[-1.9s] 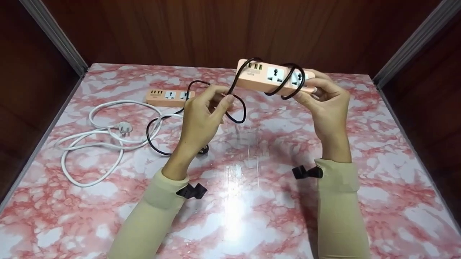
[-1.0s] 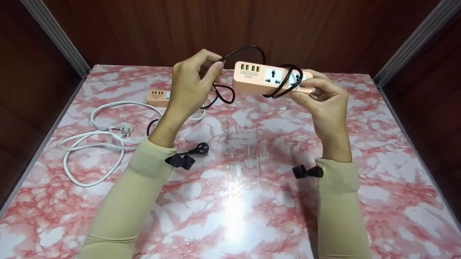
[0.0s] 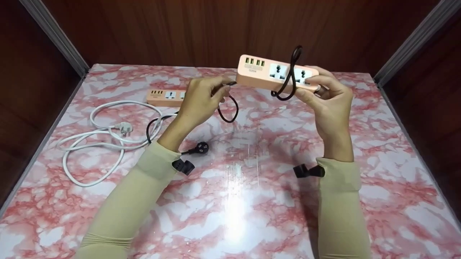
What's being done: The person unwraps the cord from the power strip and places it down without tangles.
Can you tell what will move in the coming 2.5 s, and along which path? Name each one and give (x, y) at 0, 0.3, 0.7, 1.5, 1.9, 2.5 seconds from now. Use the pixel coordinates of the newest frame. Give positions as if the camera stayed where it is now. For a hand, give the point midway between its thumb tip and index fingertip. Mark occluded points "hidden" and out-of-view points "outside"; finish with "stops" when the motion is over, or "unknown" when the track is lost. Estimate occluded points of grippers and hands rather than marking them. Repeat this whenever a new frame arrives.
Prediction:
left hand: (235, 82) (235, 92) (240, 108) (242, 121) (241, 106) (234, 58)

